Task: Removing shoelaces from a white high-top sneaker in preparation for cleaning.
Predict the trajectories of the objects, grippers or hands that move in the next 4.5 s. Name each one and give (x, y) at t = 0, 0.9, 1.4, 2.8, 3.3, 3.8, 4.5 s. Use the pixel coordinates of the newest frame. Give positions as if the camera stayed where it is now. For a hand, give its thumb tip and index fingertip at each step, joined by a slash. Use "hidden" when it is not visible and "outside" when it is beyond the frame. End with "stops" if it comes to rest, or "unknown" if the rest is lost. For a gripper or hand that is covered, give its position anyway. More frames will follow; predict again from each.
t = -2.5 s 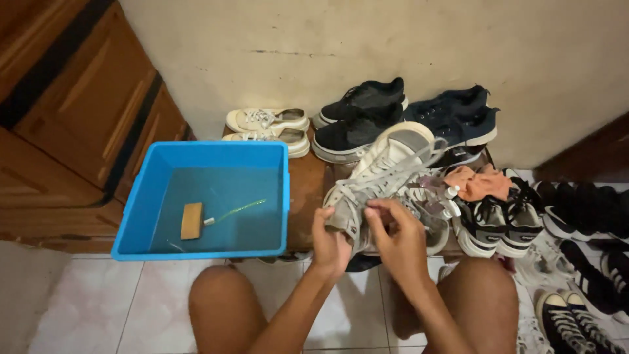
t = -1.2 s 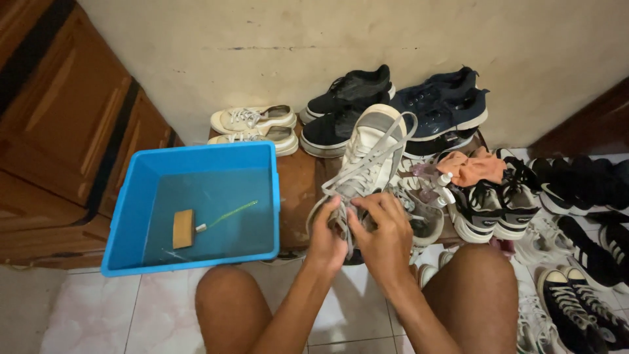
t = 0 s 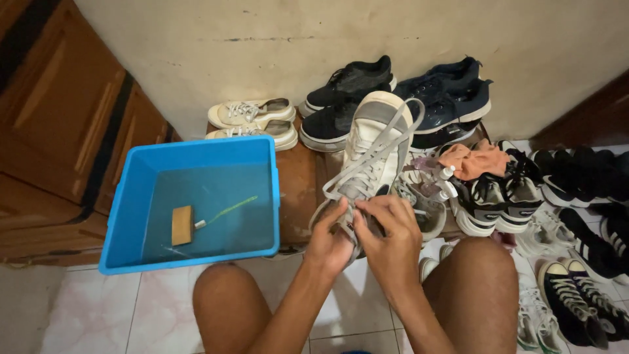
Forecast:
white high-top sneaker: (369, 167) (371, 168) (372, 173) (379, 169) (384, 174) (380, 179) (348, 159)
grey-white shoelace: (368, 167) (370, 170) (368, 177) (373, 179) (374, 182) (374, 180) (356, 184)
left hand: (341, 199)/(348, 199) (350, 205)/(345, 206) (357, 203)/(351, 204) (365, 205)/(363, 198) (367, 212)/(362, 202) (369, 205)/(358, 199) (303, 192)/(314, 184)
right hand: (358, 210)/(356, 204) (361, 207)/(361, 206) (360, 209)/(358, 204) (372, 209)/(372, 208) (372, 212)/(371, 214) (366, 209)/(370, 211) (403, 214)/(403, 212)

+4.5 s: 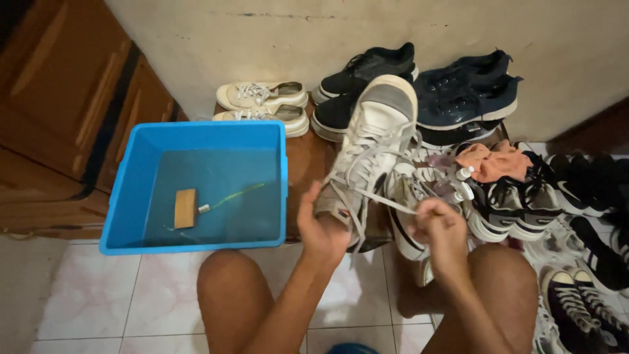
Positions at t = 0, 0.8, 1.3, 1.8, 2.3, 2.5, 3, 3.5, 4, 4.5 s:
white high-top sneaker: (367, 155) (361, 157) (358, 149) (325, 124) (362, 147) (368, 152) (372, 163) (360, 152) (334, 142) (348, 149)
grey-white shoelace: (371, 182) (356, 180) (354, 174) (338, 172) (353, 164) (357, 171) (362, 176) (349, 172) (368, 181) (372, 187)
left hand: (317, 187)/(328, 179) (288, 173)/(328, 158) (285, 170)/(334, 151) (254, 159)/(300, 132) (291, 162)/(331, 149) (296, 162)/(335, 150) (297, 171)/(343, 162) (298, 170)/(324, 160) (275, 170)/(315, 152) (280, 162)/(320, 157)
right hand: (420, 217)/(419, 215) (365, 207)/(395, 193) (393, 218)/(382, 222) (464, 259)/(454, 266) (353, 198)/(361, 193) (364, 192)/(367, 196) (374, 205)/(377, 212) (368, 201)/(365, 220) (553, 224)/(539, 215) (628, 208)/outside

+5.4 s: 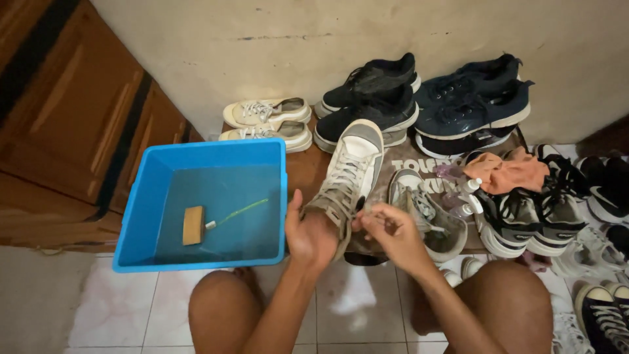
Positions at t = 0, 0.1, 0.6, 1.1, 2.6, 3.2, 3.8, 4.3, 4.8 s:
white high-top sneaker: (346, 182) (346, 184) (354, 181) (342, 201) (345, 203) (343, 204) (343, 208) stops
grey-white shoelace: (342, 192) (343, 189) (349, 191) (342, 205) (342, 203) (345, 203) (344, 211) (345, 212) (346, 200)
left hand: (295, 182)/(340, 183) (302, 185)/(336, 184) (323, 203)/(335, 198) (339, 198)/(342, 200) (331, 209)/(329, 219) (329, 214)/(326, 222) (337, 232)/(326, 216) (342, 237)/(331, 220) (341, 239)/(334, 229)
right hand: (362, 220)/(362, 212) (371, 211)/(367, 206) (366, 213)/(366, 214) (356, 217)/(355, 219) (349, 222)/(347, 219) (350, 220)/(348, 221) (345, 232)/(350, 228) (344, 237)/(347, 233) (352, 228)/(354, 224)

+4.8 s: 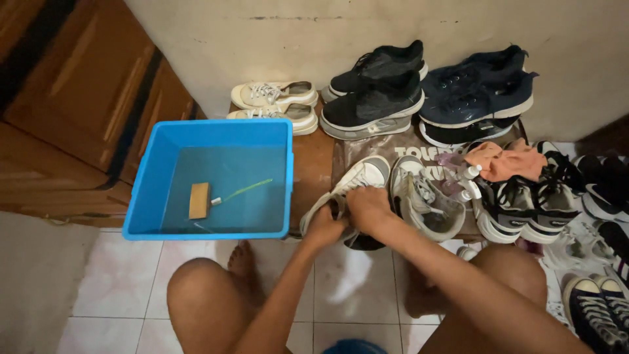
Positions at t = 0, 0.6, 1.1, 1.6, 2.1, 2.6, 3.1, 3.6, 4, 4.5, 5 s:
white high-top sneaker: (349, 192) (346, 193) (350, 200) (359, 202) (361, 190) (386, 176) (405, 205) (400, 213) (398, 212) (395, 206) (381, 192)
grey-white shoelace: (354, 184) (349, 191) (342, 213) (351, 201) (351, 195) (361, 198) (387, 200) (391, 197) (379, 190) (386, 199) (376, 198)
left hand: (348, 220)/(341, 211) (342, 196)/(348, 210) (332, 179)/(346, 196) (325, 200)/(346, 197) (338, 189)/(342, 189) (342, 180)/(354, 176) (360, 183)/(371, 189) (381, 223)/(378, 213) (378, 221)/(386, 216) (389, 227)/(364, 207) (366, 196)/(358, 201)
right hand: (358, 211)/(360, 208) (357, 214)/(361, 214) (347, 203)/(349, 203) (338, 115)/(340, 122) (312, 137)/(295, 139) (362, 211)/(365, 206) (387, 149)/(380, 159) (386, 92)/(376, 101) (351, 52)/(334, 52) outside unknown

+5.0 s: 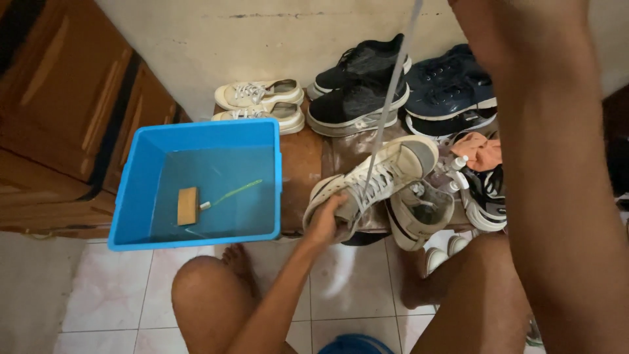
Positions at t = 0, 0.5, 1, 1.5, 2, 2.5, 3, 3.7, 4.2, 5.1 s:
white high-top sneaker: (370, 183) (345, 188) (353, 186) (358, 190) (354, 188) (351, 176) (348, 172) (337, 161) (341, 143) (328, 137)
grey-white shoelace: (365, 187) (357, 187) (354, 199) (349, 200) (364, 173) (352, 171) (352, 167) (345, 181) (336, 153) (326, 160)
left hand: (355, 187)/(347, 193) (364, 195)/(360, 199) (357, 198)/(357, 207) (353, 208)/(352, 203) (336, 197)/(338, 191) (328, 195)/(335, 189) (318, 197)/(329, 194) (288, 180)/(319, 170) (293, 167)/(316, 153) (272, 160)/(307, 145)

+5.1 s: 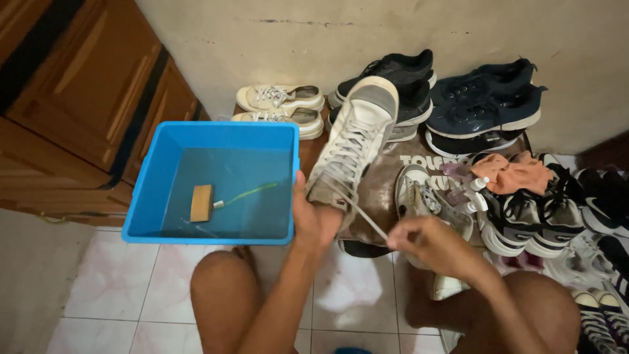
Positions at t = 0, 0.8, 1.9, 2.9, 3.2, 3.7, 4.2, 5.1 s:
white high-top sneaker: (352, 149) (372, 159) (364, 182) (367, 170) (366, 169) (355, 159) (363, 162) (313, 117)
grey-white shoelace: (348, 172) (364, 167) (374, 187) (367, 172) (366, 170) (348, 175) (354, 174) (322, 160)
left hand: (295, 168)/(330, 155) (318, 182)/(338, 169) (346, 193)/(355, 192) (309, 181)/(344, 169) (313, 181)/(345, 172) (296, 173)/(323, 163) (309, 174)/(333, 167) (287, 166)/(294, 139)
right hand: (392, 242)/(391, 245) (363, 203)/(366, 196) (359, 207)/(362, 203) (356, 208)/(361, 206) (360, 202)/(364, 205) (365, 233)/(367, 216) (359, 211)/(361, 208) (474, 211)/(469, 205)

